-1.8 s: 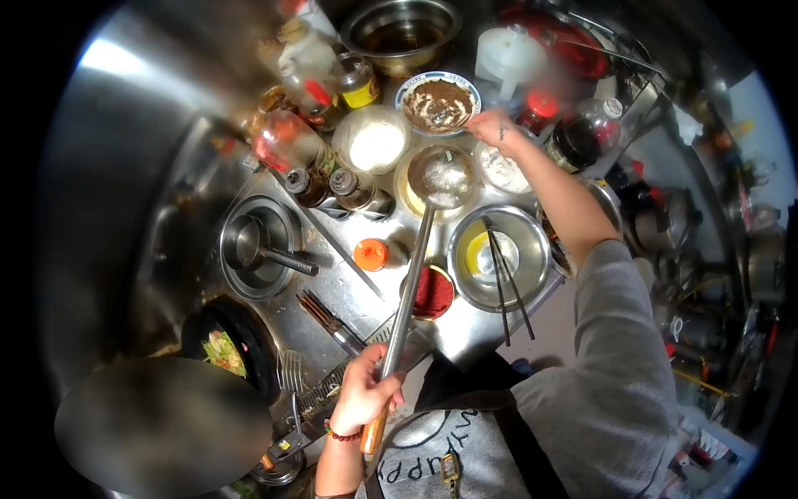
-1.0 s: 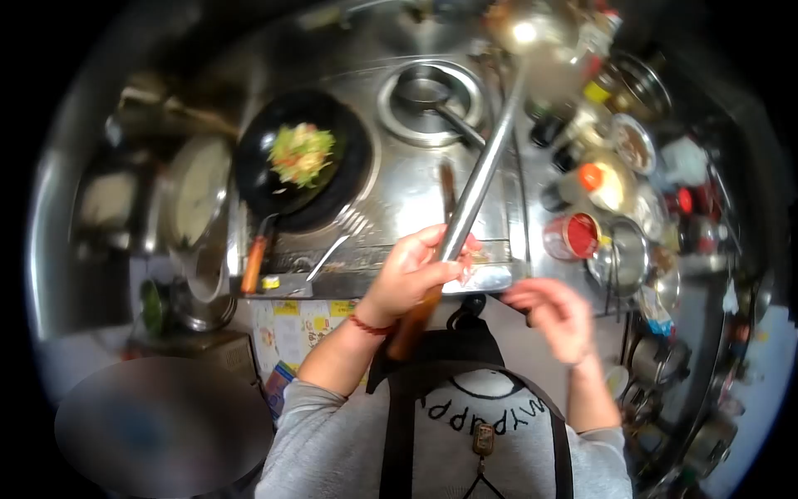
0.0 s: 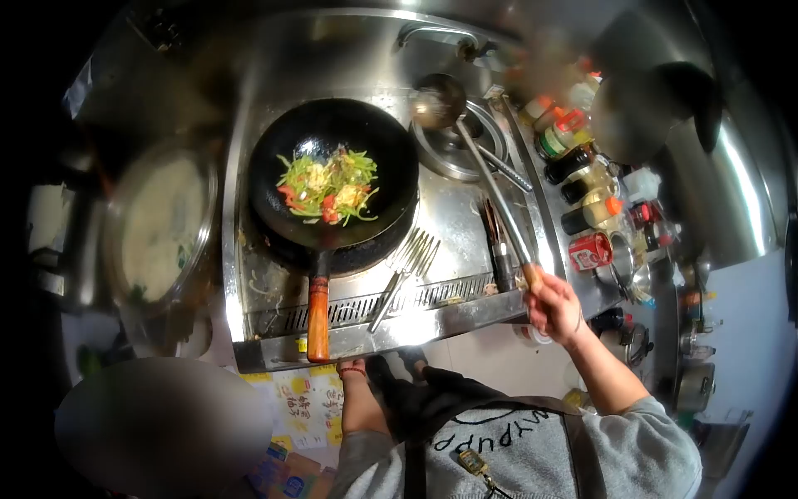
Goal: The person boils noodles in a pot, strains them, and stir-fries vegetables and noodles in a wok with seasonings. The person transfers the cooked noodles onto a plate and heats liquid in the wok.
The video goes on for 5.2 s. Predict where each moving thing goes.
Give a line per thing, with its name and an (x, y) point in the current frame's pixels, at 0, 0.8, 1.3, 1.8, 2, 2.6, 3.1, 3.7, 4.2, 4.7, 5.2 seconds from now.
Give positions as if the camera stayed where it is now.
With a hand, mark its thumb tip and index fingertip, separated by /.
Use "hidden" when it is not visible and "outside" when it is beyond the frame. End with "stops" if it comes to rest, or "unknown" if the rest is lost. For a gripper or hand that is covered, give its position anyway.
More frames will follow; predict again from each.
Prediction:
long steel ladle with wooden handle: (483, 172) (472, 178) (387, 223) stops
steel water dipper: (471, 143) (471, 143) (456, 132) (503, 119) (537, 184) hidden hidden hidden hidden (493, 237) (493, 237)
steel water dipper: hidden hidden hidden hidden hidden hidden (124, 346) (134, 346) (109, 367) (92, 355) (84, 294)
large wire strainer with steel handle: hidden hidden hidden hidden hidden hidden hidden hidden (83, 342) (116, 243) (119, 215)
left hand: (342, 346)/(342, 342) (317, 342)/(339, 336) (342, 364)/(331, 345) (328, 388)/(325, 371) (288, 422)/(286, 405) (162, 438)/(167, 436) (129, 373)/(128, 368) (143, 384)/(147, 383) (126, 410)/(122, 402) (118, 424)/(117, 419) (102, 417)/(102, 409)
right hand: (535, 284)/(524, 269) (550, 294)/(534, 276) (509, 178)/(517, 182) (558, 178)/(558, 168) (561, 262)/(563, 260) (200, 411)/(200, 393) (118, 351)/(116, 351) (142, 336)/(145, 331) (120, 415)/(111, 395) (123, 307)/(123, 310) (132, 276)/(134, 274)

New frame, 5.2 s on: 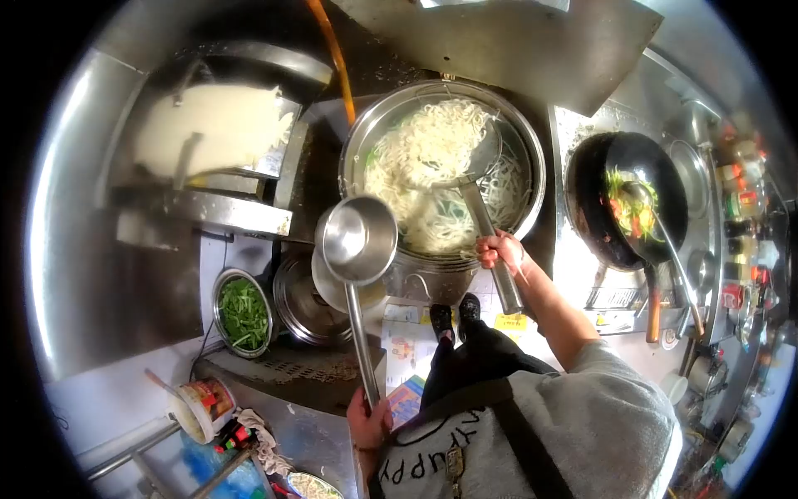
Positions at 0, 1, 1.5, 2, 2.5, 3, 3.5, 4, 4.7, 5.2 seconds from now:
steel water dipper: (358, 243) (385, 198) (369, 175) (396, 157) (397, 158) (431, 145) (387, 233) (403, 101) (320, 263) (428, 320)
large wire strainer with steel handle: (456, 162) (438, 152) (423, 223) (443, 165) (486, 166) (476, 213) (451, 237) (437, 253) (430, 246) (468, 300)
batch of white noodles: (434, 162) (431, 180) (415, 182) (420, 150) (450, 143) (465, 174) (455, 162) (450, 189) (440, 185) (460, 200)
left hand: (384, 402)/(380, 390) (398, 287)/(392, 274) (358, 284)/(361, 265) (364, 287)/(369, 264) (366, 312)/(367, 280) (366, 304)/(365, 260) (366, 310)/(366, 299) (307, 208)/(323, 182) (320, 399)/(315, 358) (395, 369)/(422, 353)
right hand: (482, 240)/(485, 239) (515, 311)/(534, 280) (458, 273)/(469, 273) (465, 248)/(474, 256) (505, 304)/(504, 298) (501, 335)/(500, 317) (507, 383)/(506, 375) (512, 393)/(499, 382) (501, 371)/(489, 364) (520, 427)/(510, 415)

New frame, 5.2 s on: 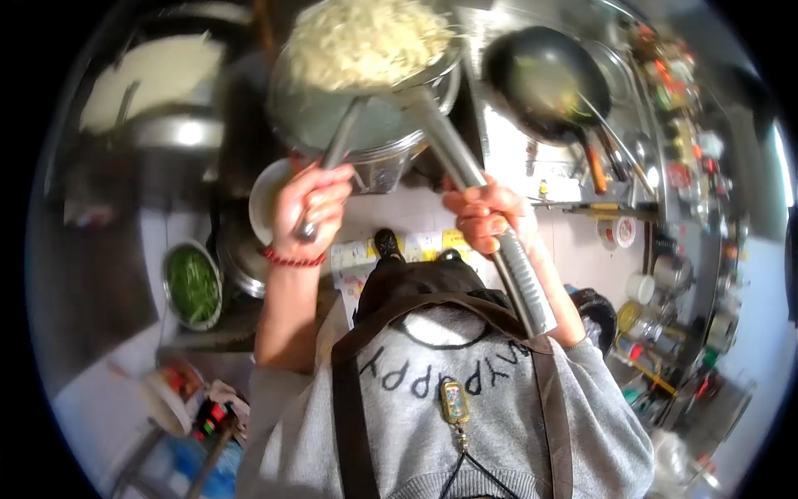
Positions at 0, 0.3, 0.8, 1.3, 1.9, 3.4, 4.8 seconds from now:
long steel ladle with wooden handle: (611, 135) (611, 135) (611, 135) (611, 135) (611, 135) (605, 118) (579, 123)
steel water dipper: (352, 110) (474, 122) (723, 158) (716, 122) (671, 115) (451, 50) (484, 165)
large wire strainer with steel handle: (380, 52) (492, 66) (738, 157) (727, 111) (641, 85) (623, 80) (623, 80)
batch of white noodles: (370, 41) (480, 47) (734, 141) (727, 102) (639, 81) (620, 73) (620, 73)
left hand: (327, 174)/(353, 156) (441, 221)/(457, 185) (725, 166)/(722, 169) (712, 121)/(713, 127) (702, 182)/(683, 166) (483, 166)/(460, 135) (563, 213)/(565, 217)
right hand: (478, 189)/(462, 182) (600, 251)/(584, 241) (755, 237)/(753, 243) (740, 154)/(740, 159) (673, 134)/(674, 138) (643, 170)/(639, 156) (651, 160)/(650, 145)

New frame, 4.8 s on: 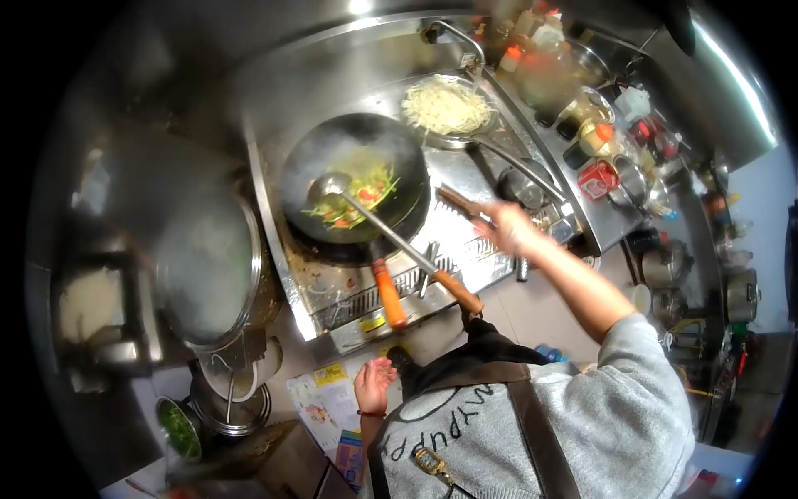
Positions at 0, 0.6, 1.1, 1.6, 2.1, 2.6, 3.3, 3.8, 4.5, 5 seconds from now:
large metal fork: (428, 264) (428, 264) (428, 264) (428, 264) (428, 264) (428, 264) (428, 264) (428, 264) (443, 251) (505, 118)
batch of white noodles: (446, 106) (466, 101) (452, 100) stops
left hand: (369, 362)/(382, 360) (467, 337)/(473, 337) (503, 275)/(499, 270) (492, 282)/(482, 283) (491, 261)/(483, 257) (490, 270)/(481, 270) (495, 253)/(488, 251) (499, 273)/(488, 273) (456, 275)/(448, 269) (548, 216)/(552, 215)
right hand: (475, 231)/(474, 204) (515, 152)/(522, 155) (480, 132)/(463, 103) (403, 98)/(401, 84) (452, 91)/(450, 82) (404, 93)/(403, 93) (479, 107)/(472, 90) (406, 102)/(397, 102) (512, 261)/(505, 262) (529, 126)/(532, 133)

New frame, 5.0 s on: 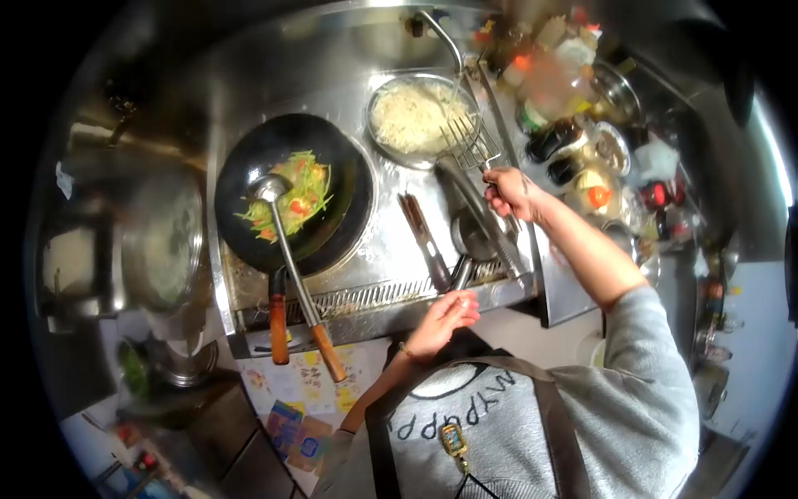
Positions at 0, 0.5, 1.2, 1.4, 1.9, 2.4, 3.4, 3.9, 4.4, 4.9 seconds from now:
large metal fork: (471, 150) (455, 128) (435, 124) (466, 99) (463, 130) (459, 92) (457, 118) (463, 99) (432, 120) (440, 116)
left hand: (464, 302)/(475, 298) (478, 222)/(480, 232) (455, 227)/(455, 238) stops
right hand: (488, 174)/(488, 184) (452, 136)/(457, 146) (458, 129)/(455, 128) (494, 111)/(493, 109) (472, 127)/(474, 135) (474, 92)/(479, 96) (476, 111)/(483, 119) (474, 102)/(475, 104) (462, 130)/(462, 133) (466, 119)/(466, 119)

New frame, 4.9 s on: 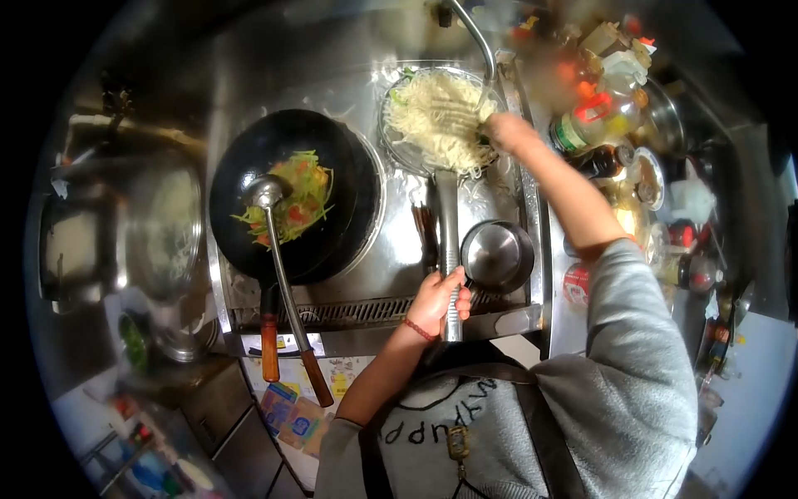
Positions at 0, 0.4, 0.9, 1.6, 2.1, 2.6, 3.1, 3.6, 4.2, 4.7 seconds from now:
long steel ladle with wooden handle: (282, 274) (282, 274) (282, 274) (282, 274) (282, 274) (282, 274) (282, 274) (282, 274) (293, 258) (318, 350)
black wok with wooden handle: (287, 196) (287, 196) (287, 196) (287, 196) (287, 196) (287, 196) (287, 196) (287, 196) (285, 190) (267, 226)
large metal fork: (464, 122) (476, 157) (391, 245) (402, 302) (411, 273) (409, 260) stops
left hand: (463, 270)/(461, 280) (449, 270)/(453, 276) (413, 264)/(419, 274) (412, 316)/(421, 322) (423, 305)/(414, 297) (427, 312)/(420, 300) (425, 339)/(414, 322) (390, 385)/(379, 372) (260, 364)/(275, 362) (254, 412)/(253, 405)
right hand: (493, 132)/(492, 132) (499, 189)/(493, 195) (479, 188)/(508, 159) (458, 106)/(462, 97) (365, 91)/(366, 92) (432, 93)/(438, 73) (423, 96)/(426, 70) (469, 112)/(461, 110) (316, 360)/(321, 330) (395, 442)/(387, 417)

